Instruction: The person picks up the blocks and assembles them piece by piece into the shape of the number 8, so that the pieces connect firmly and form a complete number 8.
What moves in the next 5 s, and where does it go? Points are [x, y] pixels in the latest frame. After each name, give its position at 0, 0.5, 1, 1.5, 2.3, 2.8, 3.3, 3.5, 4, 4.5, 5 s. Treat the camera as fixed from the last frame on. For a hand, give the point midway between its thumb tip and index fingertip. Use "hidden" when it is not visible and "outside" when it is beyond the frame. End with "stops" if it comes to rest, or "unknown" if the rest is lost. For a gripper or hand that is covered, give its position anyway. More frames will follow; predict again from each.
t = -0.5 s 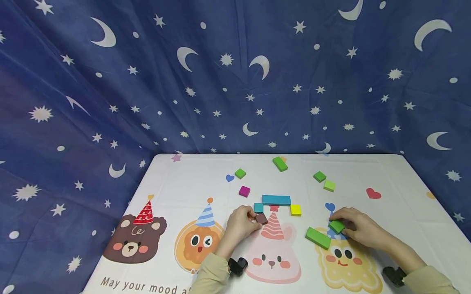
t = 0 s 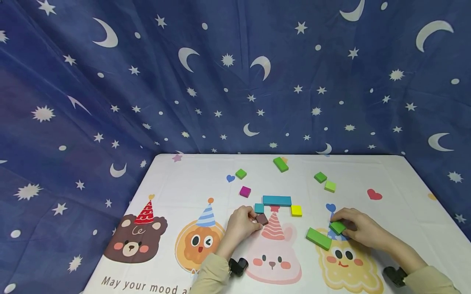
small green square block: [338, 227] [338, 227] [338, 226] [337, 224] [331, 220] [325, 220] [319, 220] [315, 221] [309, 221] [304, 222] [299, 221]
right hand: [335, 228] [335, 228] [334, 228] [334, 226] [329, 222] [322, 222] [315, 221] [313, 222] [306, 222] [302, 222] [298, 222]

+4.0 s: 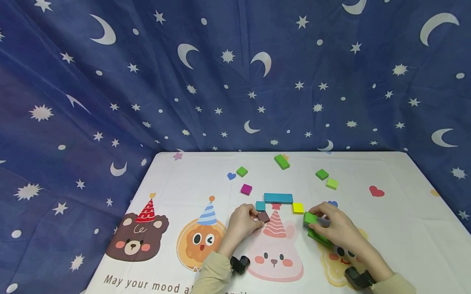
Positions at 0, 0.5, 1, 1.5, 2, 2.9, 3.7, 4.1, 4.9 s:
small green square block: [311, 218] [306, 219] [301, 219] [298, 220] stops
right hand: [308, 219] [304, 219] [299, 220] [296, 221] [296, 222] [299, 223] [299, 223] [299, 223] [313, 233]

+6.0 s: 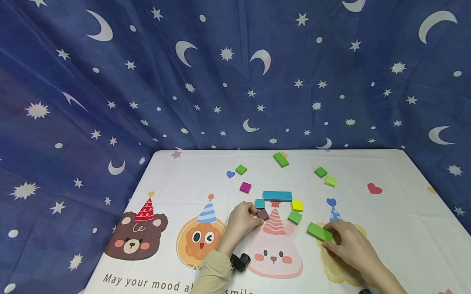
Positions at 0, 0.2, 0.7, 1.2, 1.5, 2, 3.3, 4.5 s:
long green rectangular block: [319, 233] [319, 233] [320, 233] [320, 233] [319, 232] [317, 231] [301, 226] [283, 224]
right hand: [322, 237] [322, 237] [322, 237] [322, 237] [322, 237] [320, 234] [303, 228] [285, 225]

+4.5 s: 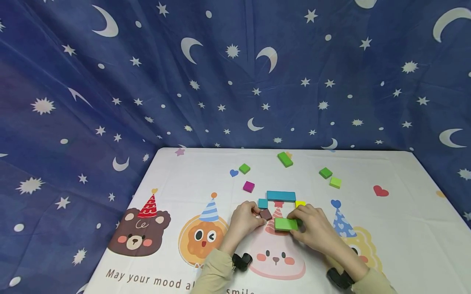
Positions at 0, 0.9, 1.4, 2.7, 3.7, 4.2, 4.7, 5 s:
left hand: [261, 219] [261, 219] [261, 219] [261, 219] [262, 217] [260, 215] [256, 205] [257, 198]
right hand: [288, 226] [285, 225] [285, 225] [284, 226] [287, 219] [296, 210] [307, 197] [309, 191]

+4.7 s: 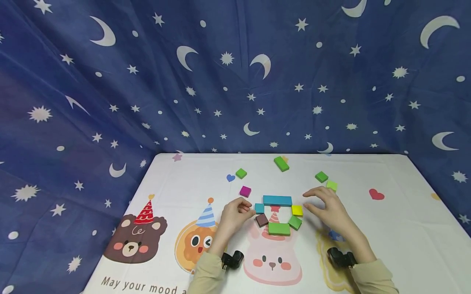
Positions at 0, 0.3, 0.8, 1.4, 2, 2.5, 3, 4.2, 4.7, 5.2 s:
left hand: [252, 210] [253, 202] [260, 195] [266, 195] [267, 199] stops
right hand: [303, 201] [305, 195] [309, 191] [311, 190] [326, 187] [335, 186] [336, 183] [332, 185] stops

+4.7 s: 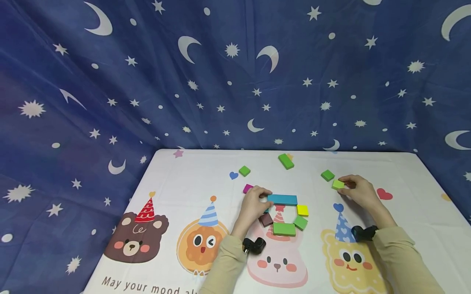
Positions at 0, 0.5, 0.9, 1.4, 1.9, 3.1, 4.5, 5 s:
small lime-green square block: [338, 185] [339, 185] [338, 185] [336, 185] [335, 185] [325, 186] [311, 189] [304, 190]
right hand: [338, 185] [339, 184] [339, 185] [336, 185] [335, 185] [326, 186] [311, 188] [305, 189]

